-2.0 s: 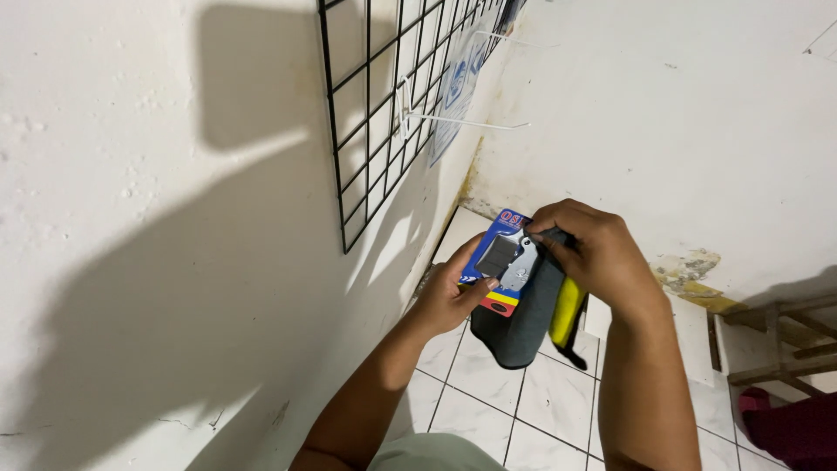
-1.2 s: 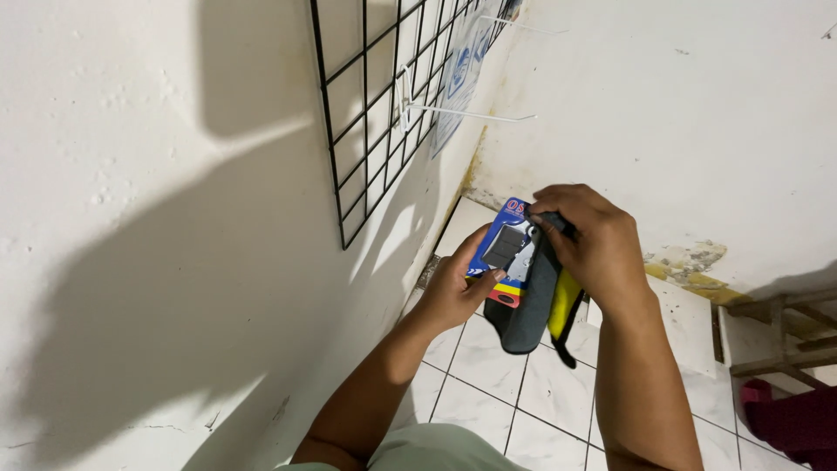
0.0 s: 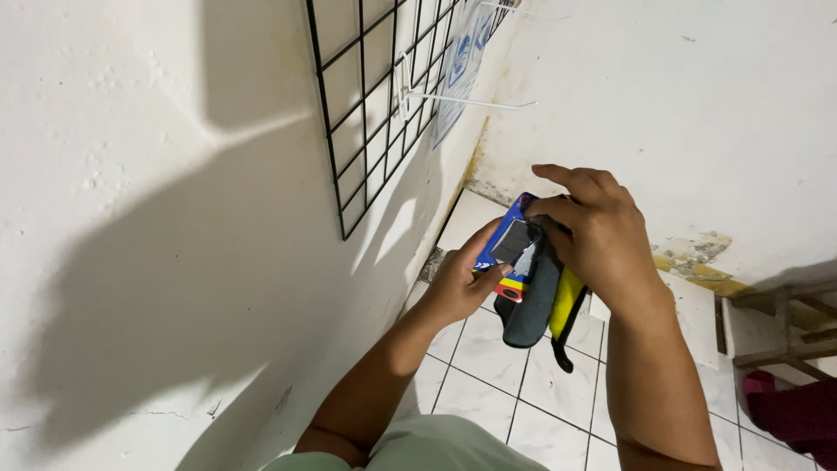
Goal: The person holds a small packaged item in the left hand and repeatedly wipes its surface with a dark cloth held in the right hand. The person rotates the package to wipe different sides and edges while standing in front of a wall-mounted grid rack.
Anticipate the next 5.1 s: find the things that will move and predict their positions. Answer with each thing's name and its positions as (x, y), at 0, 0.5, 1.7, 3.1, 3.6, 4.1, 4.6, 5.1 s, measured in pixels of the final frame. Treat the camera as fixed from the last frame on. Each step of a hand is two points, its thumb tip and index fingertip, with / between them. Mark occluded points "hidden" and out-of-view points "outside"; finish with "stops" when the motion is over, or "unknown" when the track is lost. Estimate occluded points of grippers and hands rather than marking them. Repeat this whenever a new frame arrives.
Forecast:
blue brake pad package: (515, 246) (515, 245) (515, 236) (500, 217) (504, 220) (519, 222) stops
gray and yellow cloth: (543, 288) (543, 288) (541, 299) (507, 309) (516, 298) (512, 312) (513, 303) (507, 306)
left hand: (505, 268)/(508, 218) (507, 269)/(506, 219) (500, 262)/(492, 210) (489, 244)/(469, 194) (493, 246)/(473, 196) (505, 253)/(488, 203) (507, 264)/(495, 219) (504, 263)/(493, 218)
right hand: (546, 220)/(531, 212) (560, 219)/(550, 211) (559, 227)/(555, 219) (527, 249)/(528, 247) (534, 245)/(535, 238) (532, 255)/(533, 249) (532, 227)/(544, 239) (524, 239)/(539, 243)

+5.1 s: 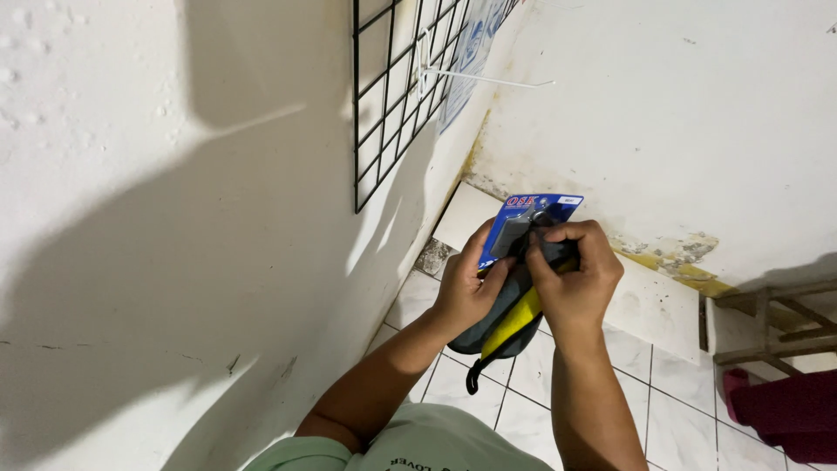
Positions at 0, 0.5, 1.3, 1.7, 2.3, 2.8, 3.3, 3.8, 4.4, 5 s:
right hand: (532, 238)/(548, 242) (539, 229)/(554, 239) (536, 231)/(552, 242) (526, 246)/(541, 254) (530, 249)/(546, 260) (536, 248)/(555, 260) (531, 251)/(551, 263) (522, 252)/(539, 265) stops

